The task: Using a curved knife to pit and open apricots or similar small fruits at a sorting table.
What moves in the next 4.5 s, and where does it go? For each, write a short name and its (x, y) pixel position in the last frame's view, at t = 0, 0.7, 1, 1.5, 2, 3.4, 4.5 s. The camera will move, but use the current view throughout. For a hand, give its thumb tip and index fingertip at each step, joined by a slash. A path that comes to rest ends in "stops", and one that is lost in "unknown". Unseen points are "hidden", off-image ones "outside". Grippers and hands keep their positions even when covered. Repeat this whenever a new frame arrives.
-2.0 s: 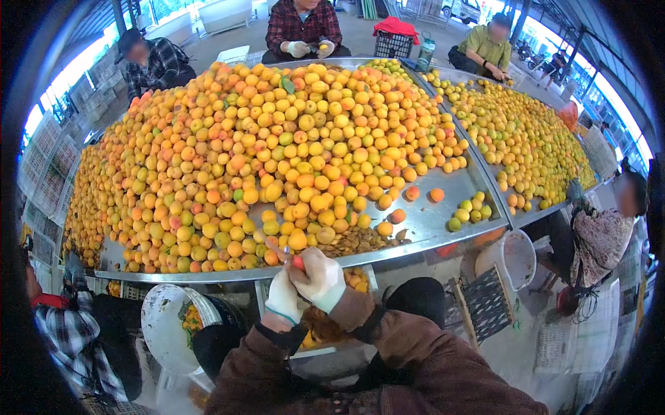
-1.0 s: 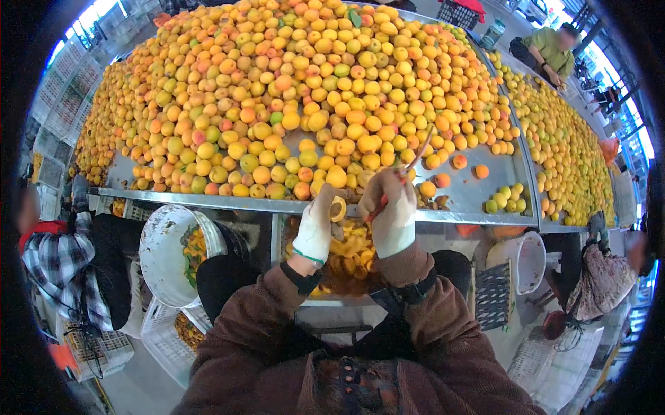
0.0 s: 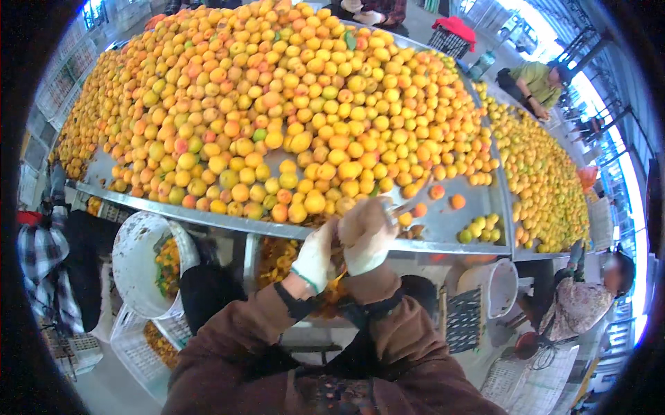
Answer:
curved knife with red handle: (394, 213) (326, 226) (358, 213) (364, 197) (340, 219) (334, 214) (316, 221)
yellow-orange apricot: (326, 229) (313, 207) (331, 239) hidden hidden hidden hidden
orange apricot with red blush: hidden hidden hidden (324, 200) (319, 205) (313, 218) (295, 214)
left hand: (335, 221)/(349, 222) (327, 223)/(332, 212) (339, 234)/(344, 225) (326, 213)/(322, 189) (310, 217)/(327, 209) (323, 226)/(324, 214) (304, 219)/(303, 206)
right hand: (382, 202)/(376, 219) (328, 233)/(333, 215) (350, 225)/(359, 209) (359, 206)/(356, 206) (335, 234)/(335, 231) (330, 229)/(324, 232) (324, 235)/(332, 233)

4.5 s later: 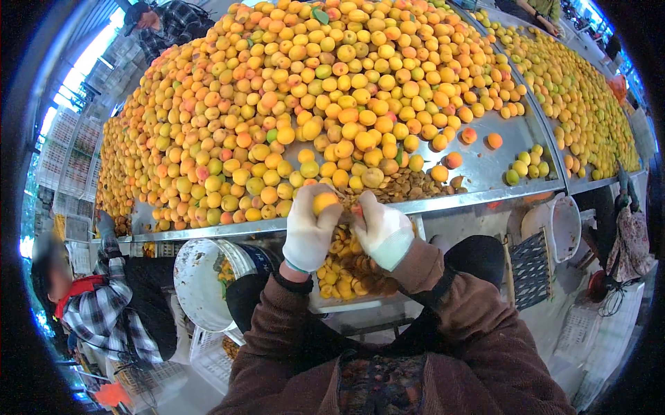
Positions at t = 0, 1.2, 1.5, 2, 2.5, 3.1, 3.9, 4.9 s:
curved knife with red handle: (349, 204) (341, 208) (342, 210) (363, 200) (363, 204) (365, 201) (368, 183) (372, 181)
orange apricot with red blush: (325, 203) (328, 195) (332, 201) (346, 195) (346, 199) (345, 192) (361, 201) (367, 202)
left hand: (334, 206)/(331, 193) (328, 197)/(343, 188) (325, 201)/(345, 194) (351, 204)/(353, 192) (346, 198)/(357, 188) (350, 201)/(344, 184) (356, 215)/(360, 201) (368, 212)/(368, 196)
right hand: (360, 216)/(369, 212) (345, 227)/(353, 214) (349, 229)/(353, 210) (364, 220)/(363, 200) (358, 222)/(362, 201) (358, 223)/(360, 200) (370, 202)/(374, 194) (370, 202)/(377, 200)

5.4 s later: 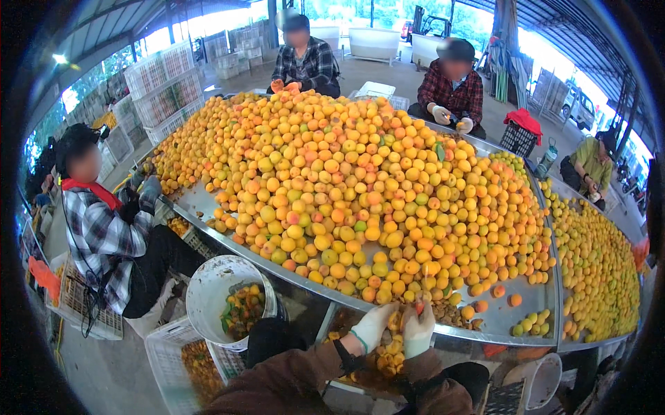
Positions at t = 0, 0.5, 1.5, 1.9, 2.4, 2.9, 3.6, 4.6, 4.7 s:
curved knife with red handle: (420, 296) (429, 296) (463, 301) (454, 294) (458, 296) (476, 280) (437, 289) (417, 304) (418, 304)
orange apricot with red blush: (401, 310) (394, 310) (403, 325) (402, 327) (400, 331) (406, 329) hidden hidden hidden
yellow apricot with brownish patch: (424, 295) (424, 295) (424, 295) (424, 295) (424, 295) (424, 295) (405, 300) (397, 303) (397, 302)
left hand: (395, 314)/(403, 311) (388, 309)/(396, 297) (401, 314)/(407, 320) (399, 315)/(406, 317) (404, 316)/(408, 316) (414, 323)/(419, 329) (409, 307)/(412, 293) (398, 299)/(407, 305) (400, 299)/(408, 306)
right hand: (414, 311)/(416, 309) (416, 303)/(421, 295) (446, 292)/(441, 298) (439, 287)/(434, 295) (451, 287)/(441, 309) (463, 277)/(459, 284) (432, 298)/(421, 301) (409, 317)/(409, 307) (408, 317)/(409, 307)

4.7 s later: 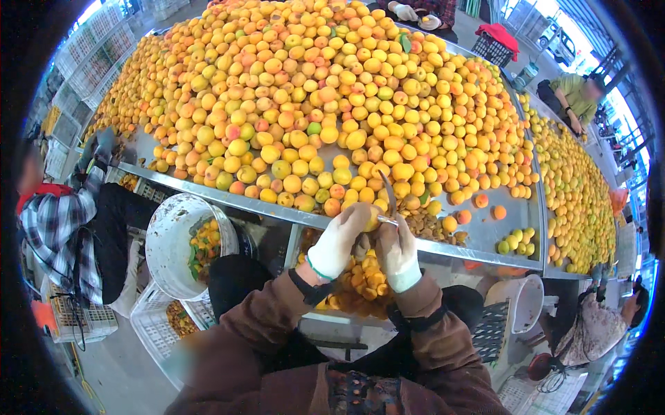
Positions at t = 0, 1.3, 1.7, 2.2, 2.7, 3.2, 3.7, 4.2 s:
curved knife with red handle: (392, 216) (366, 221) (369, 227) (371, 217) (345, 220) stops
yellow apricot with brownish patch: (368, 217) (353, 204) (359, 209) (357, 199) (344, 203) (349, 202) (350, 207) (342, 213)
left hand: (370, 213)/(381, 220) (342, 197)/(363, 206) (345, 200)/(371, 207) (360, 210)/(356, 190) (339, 214)/(344, 200) (342, 205)/(354, 200) (353, 214)/(357, 200) (346, 216)/(348, 212)
right hand: (383, 232)/(383, 220) (363, 236)/(365, 233) (364, 242)/(366, 221) (365, 233)/(369, 230) (344, 235)/(353, 227) (348, 234)/(361, 213) (350, 237)/(357, 224) (348, 239)/(346, 227)

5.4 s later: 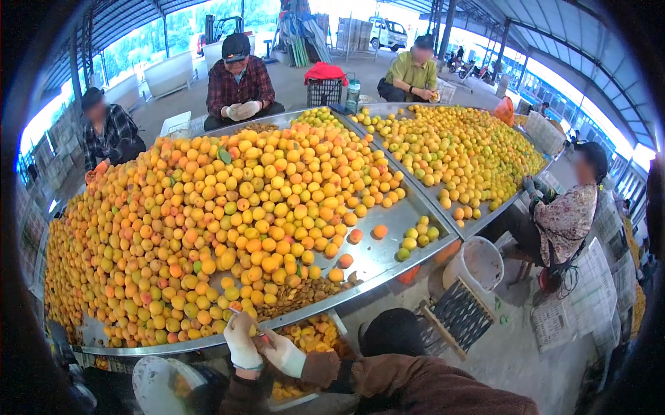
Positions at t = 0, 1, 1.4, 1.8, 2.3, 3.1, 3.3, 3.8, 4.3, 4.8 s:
curved knife with red handle: (257, 331) (274, 305) (277, 295) (278, 291) (269, 299) (268, 295) (270, 297) (264, 299) (269, 301) (259, 319)
yellow apricot with brownish patch: (247, 327) (232, 319) (267, 314) hidden hidden hidden hidden hidden hidden hidden
left hand: (246, 322)/(250, 324) (241, 314)/(239, 308) (268, 315)/(265, 301) (268, 314)/(266, 312) (256, 313)/(260, 310) (255, 315)/(256, 312) (260, 316)/(260, 314) (255, 315)/(250, 308) (258, 314)/(264, 312) (253, 324)/(266, 316)
right hand: (262, 348)/(258, 334) (276, 316)/(270, 313) (272, 309)/(269, 301) (273, 301)/(274, 302) (267, 309)/(273, 308) (267, 306)/(273, 308) (268, 305)/(272, 308) (262, 310)/(271, 312) (266, 308)/(277, 312) (264, 330)/(272, 320)

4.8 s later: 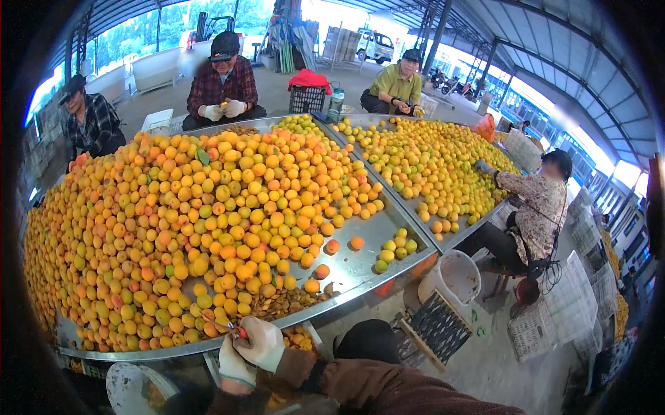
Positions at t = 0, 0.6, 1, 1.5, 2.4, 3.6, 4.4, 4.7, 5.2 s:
curved knife with red handle: (234, 329) (239, 318) (235, 334) (239, 378) (275, 308) (305, 288) (274, 318) (274, 309) (307, 282)
yellow apricot with brownish patch: hidden hidden hidden hidden (267, 332) (286, 346) (261, 342) (255, 321) (272, 332)
left hand: (227, 333)/(240, 326) (229, 328)/(239, 321) (231, 339)/(245, 334) (245, 351)/(259, 352) (271, 345)/(267, 326) (280, 335)/(285, 318) (260, 331)/(251, 310) (267, 337)/(261, 319) (260, 324)/(282, 329)
right hand: (238, 340)/(247, 330) (243, 329)/(254, 324) (245, 344)/(253, 337) (258, 380)/(257, 367) (272, 328)/(272, 318) (288, 290)/(293, 309) (271, 331)/(273, 322) (269, 320)/(272, 320) (293, 276)/(297, 301)

